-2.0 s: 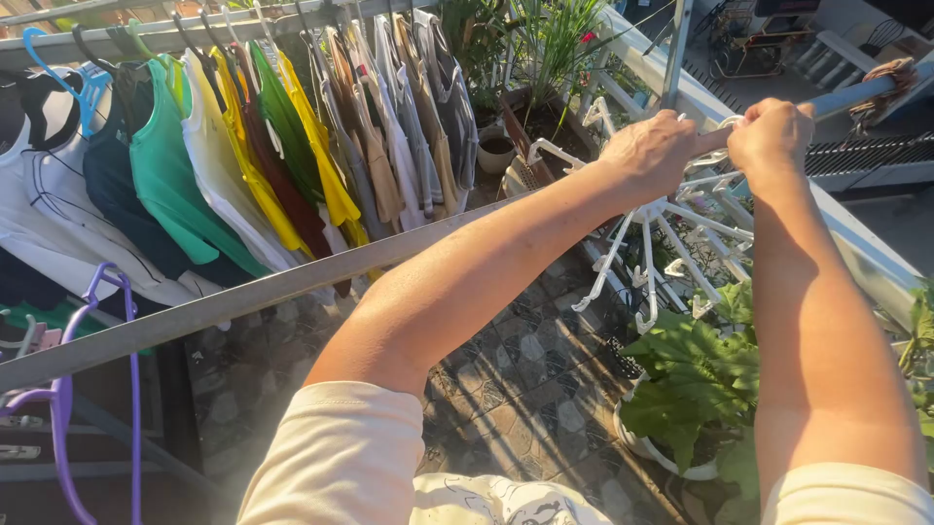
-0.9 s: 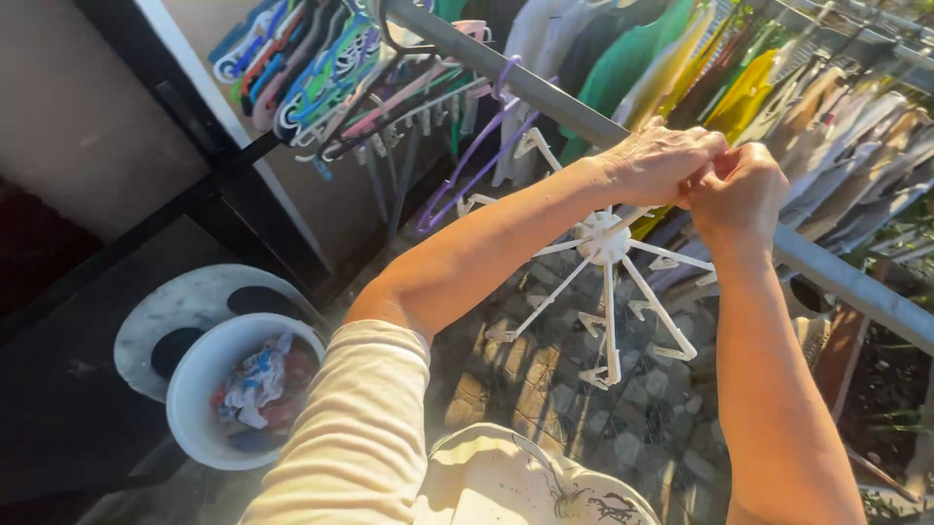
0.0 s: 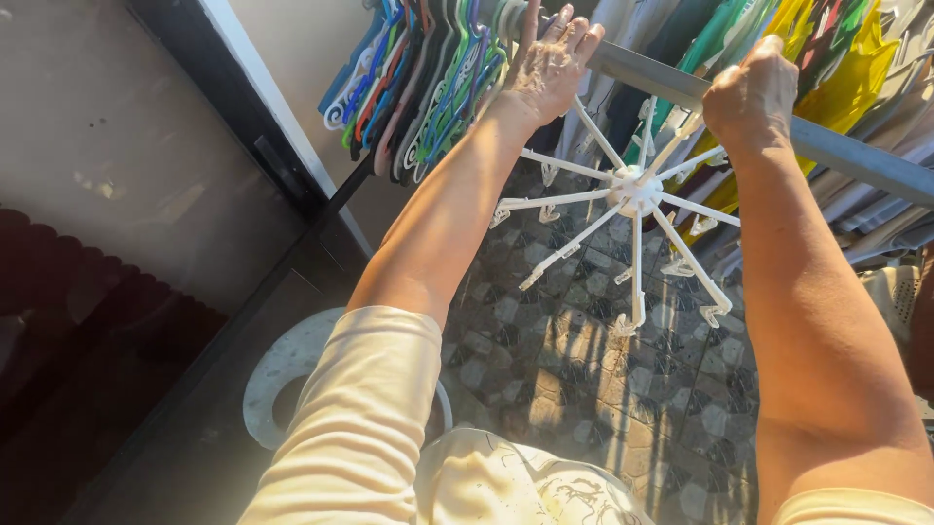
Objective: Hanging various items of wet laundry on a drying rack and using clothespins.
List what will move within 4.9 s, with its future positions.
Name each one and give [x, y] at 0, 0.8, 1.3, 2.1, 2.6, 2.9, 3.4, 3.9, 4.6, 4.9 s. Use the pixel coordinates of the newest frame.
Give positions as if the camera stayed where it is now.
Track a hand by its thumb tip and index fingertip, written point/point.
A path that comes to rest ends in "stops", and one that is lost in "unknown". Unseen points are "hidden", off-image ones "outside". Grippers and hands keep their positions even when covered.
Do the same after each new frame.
white garment with pink print: hidden hidden [340, 417] [305, 419] [259, 453] [232, 499] [310, 457] [268, 415] [337, 405] [483, 346]
white garment with blue trim: [380, 386] [380, 386] [372, 402] [320, 414] [390, 438] [362, 449] [353, 424] [387, 384] [433, 382] [511, 367]
left hand: [573, 73]/[601, 19] [350, 285]/[350, 271] [387, 431]/[364, 418] [295, 420]/[299, 417] [236, 428]/[245, 417] [184, 492]/[193, 472] [305, 452]/[284, 418] [205, 456]/[187, 459] [324, 382]/[303, 352] [495, 325]/[495, 307]
right hand: [739, 72]/[753, 64] [411, 306]/[401, 298] [388, 420]/[370, 384] [347, 383]/[344, 382] [372, 414]/[375, 426] [340, 421]/[336, 428] [330, 437]/[320, 415] [351, 357]/[325, 347] [417, 333]/[415, 327] [521, 310]/[514, 302]

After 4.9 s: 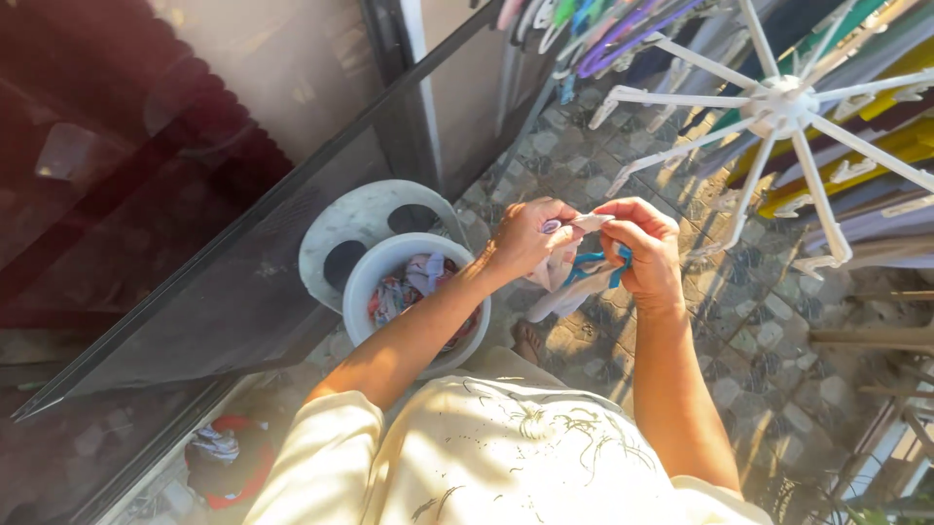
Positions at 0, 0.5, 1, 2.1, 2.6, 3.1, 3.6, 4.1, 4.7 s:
white round clip hanger: [784, 106] [784, 106] [794, 95] [806, 97] [807, 92] [810, 82] [798, 85] [799, 87] [835, 51]
white garment with pink print: [558, 255] [581, 248] [648, 177] [595, 201] [587, 214] [593, 213] [586, 216] [592, 215] [651, 183]
white garment with blue trim: [584, 280] [622, 246] [628, 231] [611, 274] [600, 250] [602, 260] [599, 248] [590, 253] [613, 251]
left hand: [579, 234]/[577, 217] [590, 226]/[589, 226] [622, 188]/[623, 179] [569, 204]/[568, 194] [584, 219]/[578, 194] [585, 204]/[574, 198] [577, 209]/[574, 203] [589, 211]/[587, 205] [591, 264]/[601, 234]
right hand: [608, 223]/[603, 213] [631, 186]/[674, 162] [649, 186]/[668, 168] [615, 233]/[644, 199] [613, 218]/[624, 214] [613, 218]/[619, 195] [604, 214]/[615, 212] [600, 213]/[610, 211] [676, 212]/[645, 213]

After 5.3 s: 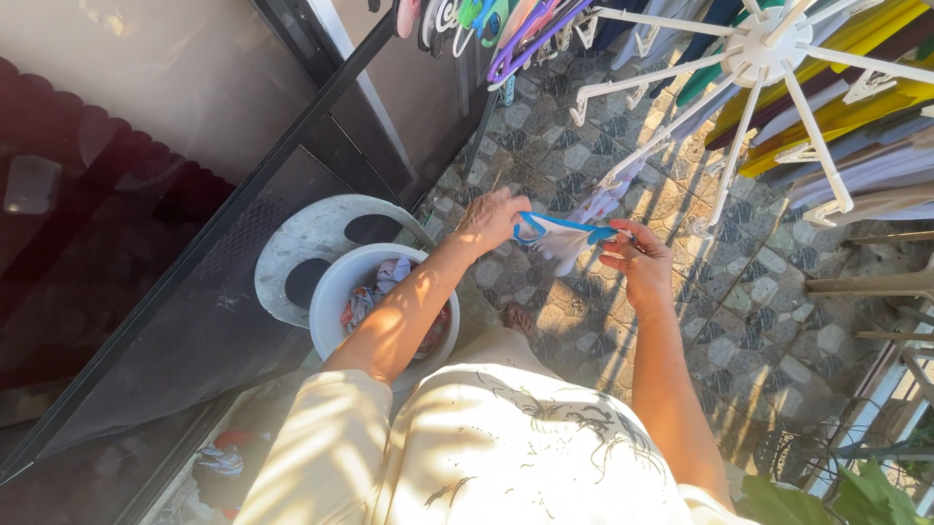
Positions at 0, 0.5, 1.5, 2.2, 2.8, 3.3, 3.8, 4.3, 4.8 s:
white round clip hanger: [765, 48] [765, 48] [765, 48] [760, 54] [735, 79] [739, 71] [743, 55] [745, 51] [737, 60]
white garment with blue trim: [562, 238] [566, 242] [617, 255] [616, 229] [617, 234] [623, 216] [616, 221] [619, 213] [622, 220]
left hand: [523, 218]/[530, 211] [555, 221]/[559, 209] [628, 259]/[620, 240] [640, 204]/[626, 201] [638, 211]/[635, 201] [636, 205]/[616, 186] [616, 231]/[618, 216] [611, 225]/[612, 214] [618, 225]/[625, 217]
right hand: [619, 234]/[614, 223] [616, 221]/[615, 211] [641, 267]/[655, 238] [664, 204]/[686, 173] [667, 202]/[677, 193] [677, 217]/[696, 183] [644, 231]/[655, 221] [646, 222]/[662, 205] [646, 227]/[668, 217]

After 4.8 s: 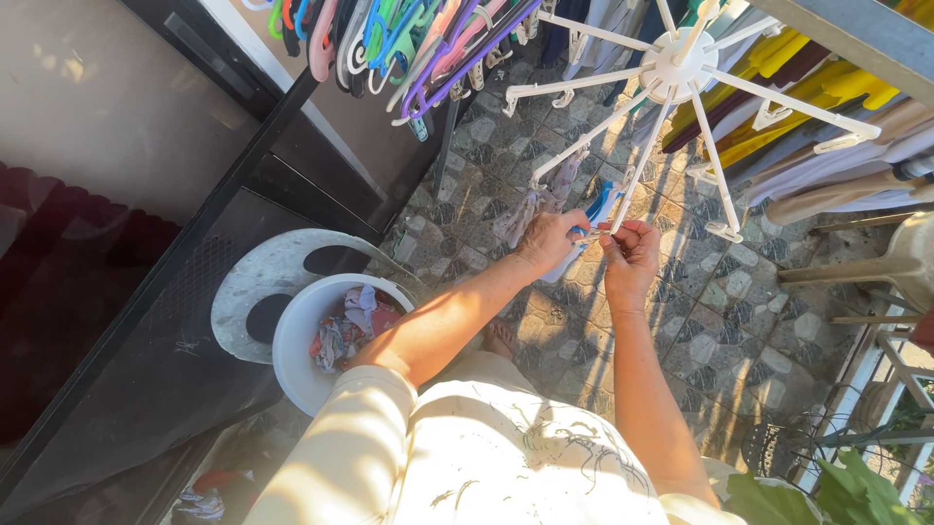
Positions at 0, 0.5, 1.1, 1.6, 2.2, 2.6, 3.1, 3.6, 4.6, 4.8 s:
white round clip hanger: [679, 66] [700, 46] stops
blue patterned garment: hidden hidden hidden hidden [290, 397] [290, 397] [290, 397] [293, 371] [135, 416] [79, 439]
red patterned garment: [384, 316] [384, 316] [384, 316] [330, 388] [271, 398] [271, 398] [271, 398] [271, 398] [271, 398] [281, 402]
pale lavender garment: [359, 306] [359, 306] [359, 306] [359, 306] [362, 327] [390, 343] [300, 358] [261, 349] [258, 456] [258, 456]
left hand: [578, 234]/[584, 225] [532, 258]/[535, 240] [327, 370]/[324, 361] [377, 383]/[352, 371] [373, 380]/[370, 376] [344, 391]/[328, 392] [333, 383]/[320, 360] [336, 353]/[327, 353] [239, 383]/[234, 381] [211, 388]/[202, 383]
right hand: [603, 236]/[624, 225] [555, 279]/[570, 271] [385, 324]/[380, 320] [391, 355]/[389, 352] [400, 329]/[364, 315] [417, 331]/[411, 321] [341, 344]/[352, 345] [319, 325]/[322, 321] [415, 323]/[408, 313] [380, 341]/[374, 333]

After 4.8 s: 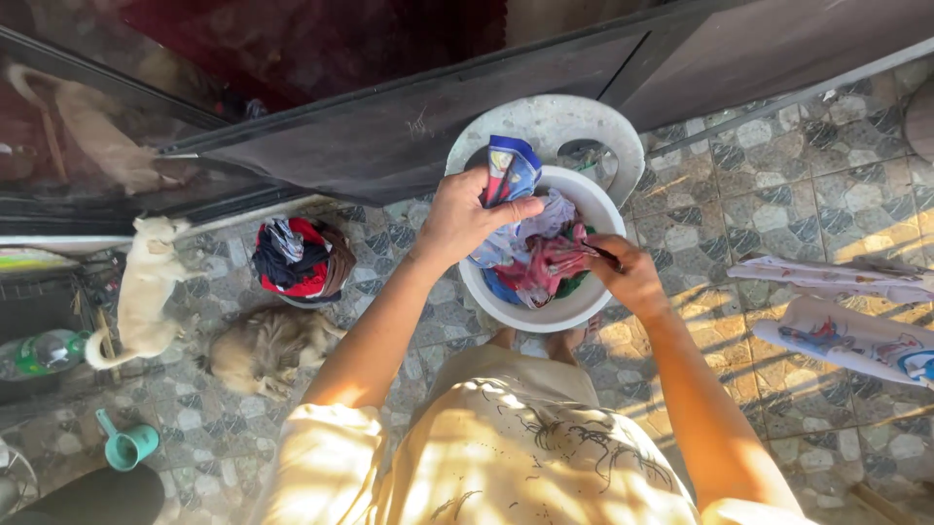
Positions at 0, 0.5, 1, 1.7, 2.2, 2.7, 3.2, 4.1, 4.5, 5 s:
blue patterned garment: [511, 175] [514, 219] [500, 269] [512, 245] [548, 266] [592, 267] [596, 259] [905, 353] outside [836, 267]
red patterned garment: [552, 262] [548, 295] [556, 312] [521, 319] [604, 300] [610, 343] [686, 341] outside [904, 311] outside
left hand: [538, 205]/[519, 188] [526, 181]/[536, 175] [463, 187]/[487, 206] [516, 222]/[520, 213] [522, 256]/[522, 226] [557, 268]/[566, 234] [491, 196]/[500, 179] [894, 327]/[894, 297] [922, 265]/[910, 250] [849, 244]/[839, 236]
right hand: [591, 266]/[591, 254] [527, 249]/[536, 221] [574, 212]/[536, 245] [523, 281]/[520, 251] [600, 231]/[605, 219] [623, 262]/[627, 247] [716, 255]/[729, 247] [930, 314]/[923, 316] outside outside

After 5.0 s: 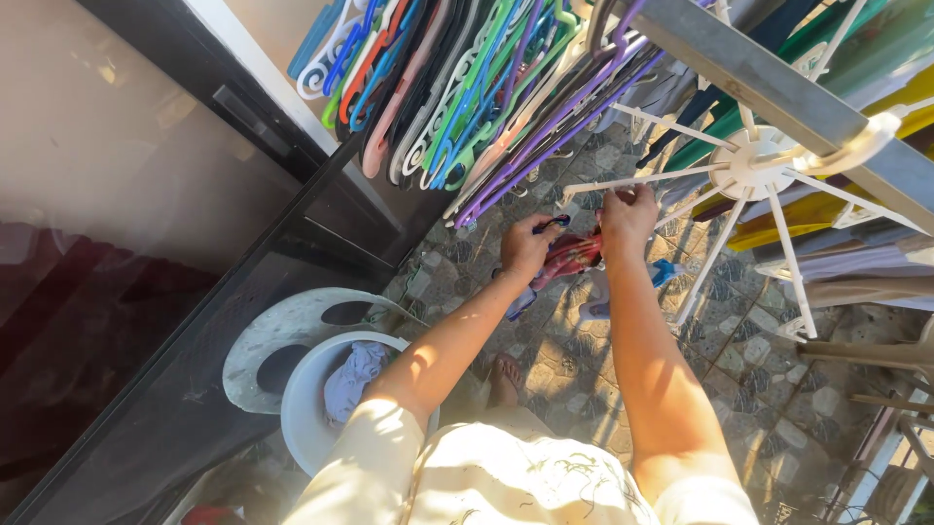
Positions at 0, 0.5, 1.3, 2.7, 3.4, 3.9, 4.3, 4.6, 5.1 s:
white round clip hanger: [753, 162] [731, 174] [771, 188] [754, 172] [759, 150] [758, 159] [768, 167] [796, 182] [811, 218]
blue patterned garment: [533, 270] [565, 245] [584, 305] [559, 272] [543, 271] [561, 271] [577, 313] stops
red patterned garment: [569, 258] [577, 290] [618, 312] [569, 321] [570, 305] [567, 308] [628, 288] [672, 221] [719, 292]
left hand: [557, 226]/[552, 223] [579, 225]/[579, 220] [622, 258]/[623, 244] [574, 276]/[567, 244] [555, 249]/[551, 237] [569, 244]/[569, 237] [694, 183]/[700, 142] [818, 139]/[913, 71] [901, 189]/outside
right hand: [608, 190]/[622, 182] [619, 220]/[623, 209] [654, 244]/[653, 239] [574, 256]/[590, 258] [592, 246]/[595, 240] [595, 244]/[610, 240] [780, 169]/[728, 157] [829, 149]/[812, 159] [860, 194]/[834, 195]

